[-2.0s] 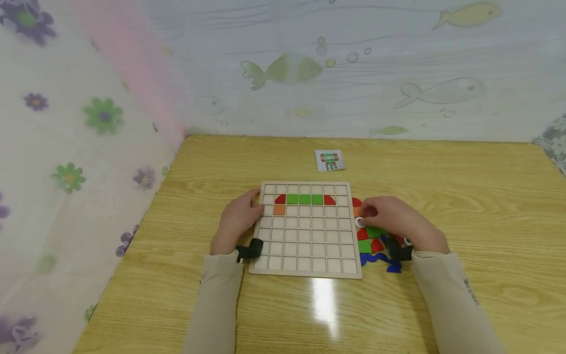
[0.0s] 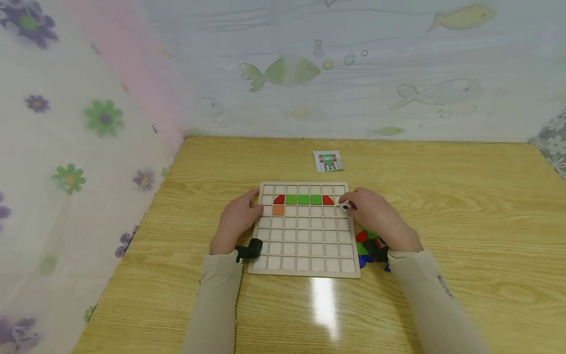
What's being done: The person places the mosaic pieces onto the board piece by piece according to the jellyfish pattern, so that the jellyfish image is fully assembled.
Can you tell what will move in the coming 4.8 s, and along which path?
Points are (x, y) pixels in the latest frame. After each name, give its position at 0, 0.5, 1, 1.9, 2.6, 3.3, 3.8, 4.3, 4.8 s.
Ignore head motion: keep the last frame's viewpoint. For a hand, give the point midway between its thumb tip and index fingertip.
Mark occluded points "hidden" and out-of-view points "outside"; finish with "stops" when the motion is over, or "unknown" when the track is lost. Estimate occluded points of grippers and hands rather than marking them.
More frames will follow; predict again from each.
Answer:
white round eye piece: (345, 206) (318, 203) (305, 208) (291, 209) stops
right hand: (340, 208) (316, 205) (301, 205) (289, 207) (295, 206) (325, 212) (348, 216) (376, 220) (400, 235)

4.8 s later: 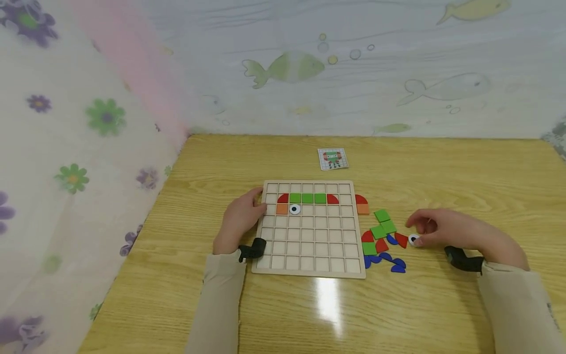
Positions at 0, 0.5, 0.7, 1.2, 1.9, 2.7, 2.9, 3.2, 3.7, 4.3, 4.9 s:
white round eye piece: (414, 240) (412, 231) (409, 227) (403, 218) (363, 204) (328, 204) (323, 207) stops
right hand: (406, 234) (407, 232) (403, 227) (396, 219) (360, 203) (326, 201) (322, 204) (319, 205) (324, 198) (352, 196) (358, 208)

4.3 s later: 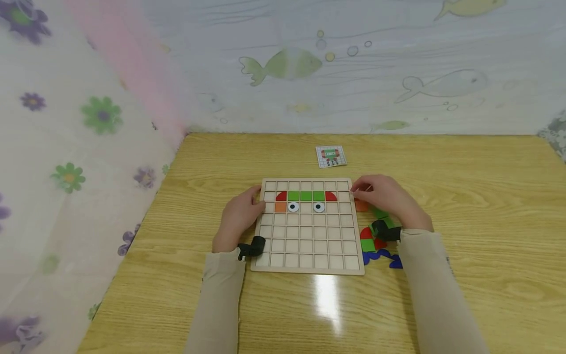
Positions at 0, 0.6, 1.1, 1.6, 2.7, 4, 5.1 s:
orange square tile: (361, 206) (359, 206) (359, 207) (359, 205) (336, 205) stops
right hand: (350, 193) (357, 205) (356, 208) (353, 204) (332, 202) (346, 191) (355, 196)

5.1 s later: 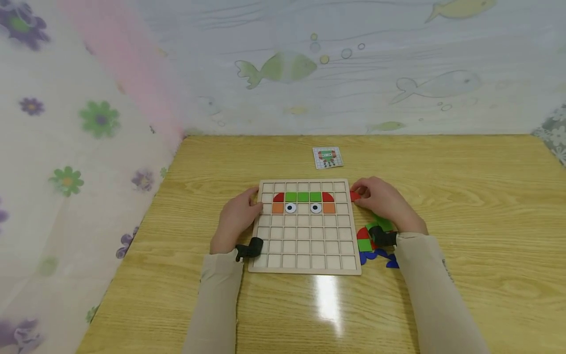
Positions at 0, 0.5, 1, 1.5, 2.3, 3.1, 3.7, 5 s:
red quarter-circle tile: (356, 197) (355, 194) (328, 196) (297, 208) (275, 216) stops
right hand: (351, 197) (349, 195) (325, 198) (296, 208) (272, 220) (277, 219) (301, 213) (373, 214)

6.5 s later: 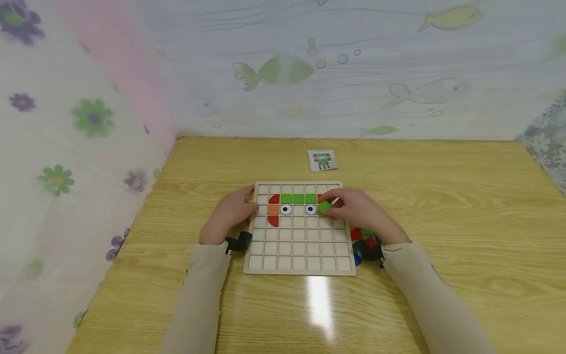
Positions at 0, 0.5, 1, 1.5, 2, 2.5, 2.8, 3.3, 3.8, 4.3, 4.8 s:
green square tile: (325, 207) (298, 215) (287, 218) stops
green square tile: (379, 228) (379, 228) (379, 228) (379, 228) (379, 228) (378, 228) (378, 228) (378, 228) (377, 226) (378, 218) (335, 211)
right hand: (318, 208) (292, 212) (283, 215) (283, 219) (291, 215) (326, 216) (348, 222) (373, 229) (373, 227) (368, 220) (329, 210)

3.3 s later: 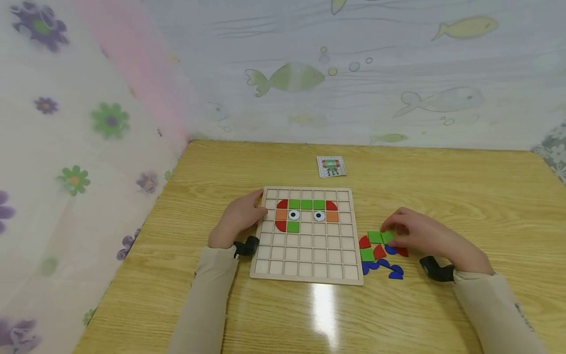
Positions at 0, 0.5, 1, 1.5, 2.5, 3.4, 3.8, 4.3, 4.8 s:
green square tile: (387, 237) (387, 235) (387, 227) (344, 219) (306, 227) stops
right hand: (382, 238) (382, 236) (377, 229) (337, 217) (303, 224) (337, 223) (358, 231) (368, 238) (364, 226)

